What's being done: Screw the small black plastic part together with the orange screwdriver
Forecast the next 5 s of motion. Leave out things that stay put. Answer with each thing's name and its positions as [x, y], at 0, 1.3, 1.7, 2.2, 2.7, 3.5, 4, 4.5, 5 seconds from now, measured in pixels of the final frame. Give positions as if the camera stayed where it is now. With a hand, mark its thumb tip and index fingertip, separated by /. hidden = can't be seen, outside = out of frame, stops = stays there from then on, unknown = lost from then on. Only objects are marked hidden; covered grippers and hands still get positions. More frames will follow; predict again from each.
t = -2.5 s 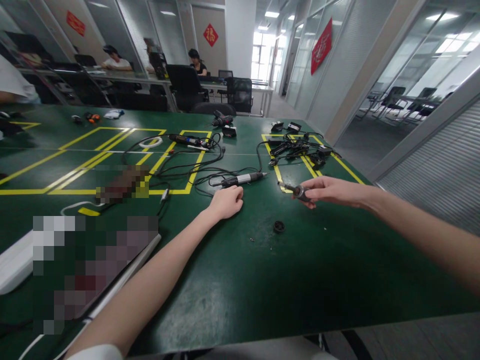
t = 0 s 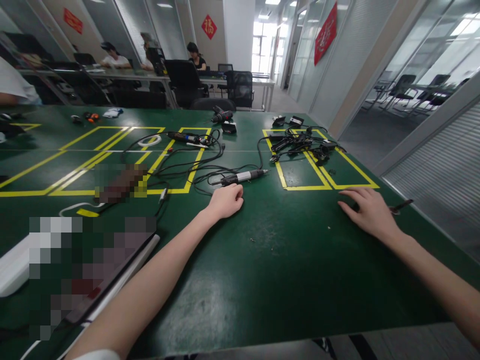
black plastic ring cap: hidden [360, 205] [360, 204] [418, 177] [405, 206] [399, 206] [397, 206] [392, 208] [392, 208]
right hand: [336, 204]/[333, 198] [364, 219]/[358, 215] [358, 206]/[355, 198] [412, 177]/[421, 170] [397, 208]/[405, 202] [388, 209]/[399, 201] [383, 210]/[396, 201] [363, 219]/[362, 212] [351, 217]/[349, 216]

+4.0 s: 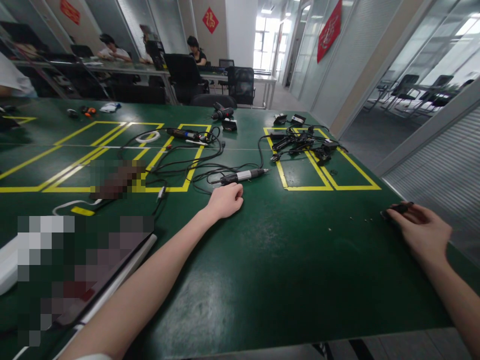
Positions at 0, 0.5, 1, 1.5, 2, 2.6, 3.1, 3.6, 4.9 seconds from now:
orange screwdriver: hidden hidden hidden hidden hidden [231, 211] [243, 216] stops
left hand: [238, 198]/[239, 199] [238, 198]/[239, 199] [238, 198]/[239, 199] [238, 198]/[238, 199] [238, 198]/[239, 199] [238, 190]/[243, 195] [247, 199]/[246, 204] [249, 203]/[247, 207] [249, 203]/[247, 207]
right hand: [385, 212]/[398, 204] [365, 221]/[363, 214] [352, 219]/[350, 218] [389, 208]/[388, 203] [405, 205]/[410, 204] [394, 212]/[398, 211] [393, 214]/[397, 215] [395, 213]/[398, 211] [373, 205]/[371, 203]

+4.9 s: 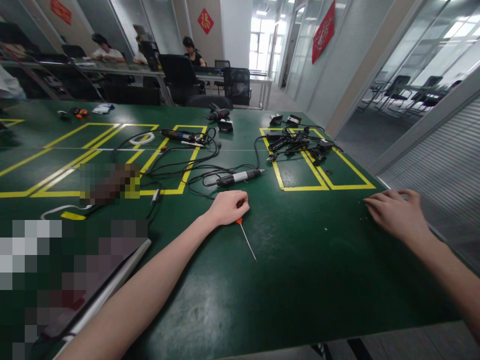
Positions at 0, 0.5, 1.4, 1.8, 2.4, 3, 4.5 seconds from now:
right hand: [368, 203]/[366, 202] [356, 204]/[353, 204] [397, 205]/[397, 200] [398, 208]/[399, 207] [392, 210]/[390, 208] [390, 211]/[390, 208] [385, 208]/[400, 197]

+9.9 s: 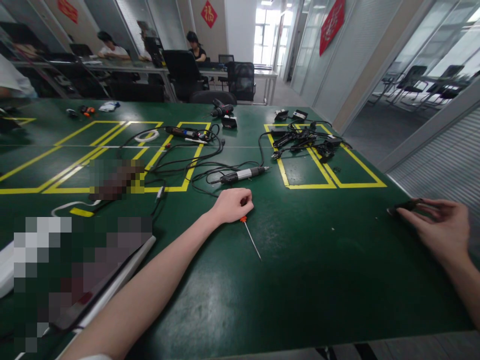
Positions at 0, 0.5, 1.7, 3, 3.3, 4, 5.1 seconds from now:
right hand: [393, 211]/[428, 203] [394, 208]/[414, 201] [406, 214]/[421, 206] [417, 210]/[419, 204] unknown

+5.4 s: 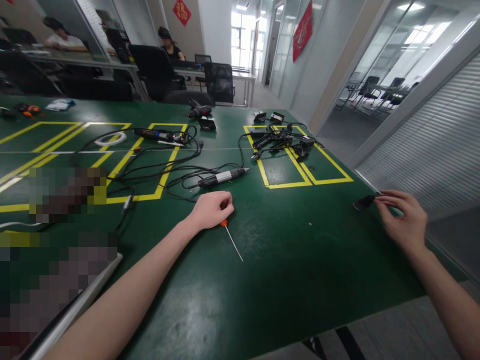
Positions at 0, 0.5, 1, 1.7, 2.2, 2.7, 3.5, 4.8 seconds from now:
black plastic part with round base and stem: [362, 203] [361, 203] [360, 202] [360, 202] [360, 203] [359, 203] [301, 221] [243, 245]
black plastic ring cap: [367, 200] [365, 200] [365, 199] [365, 199] [366, 200] [365, 199] [306, 217] [243, 239]
orange screwdriver: [223, 222] [223, 222] [223, 222] [223, 223] [224, 222] [223, 223] [223, 222] [259, 203]
left hand: [230, 206]/[228, 209] [230, 206]/[228, 209] [230, 206]/[227, 209] [230, 206]/[227, 209] [230, 206]/[228, 210] [230, 207]/[228, 210] [230, 205]/[229, 209] [230, 177]/[243, 154]
right hand: [375, 202]/[376, 201] [369, 205]/[369, 204] [367, 204]/[368, 203] [367, 204]/[369, 204] [361, 204]/[377, 194] [362, 203]/[374, 194] [302, 227]/[305, 214] [251, 223]/[252, 219]

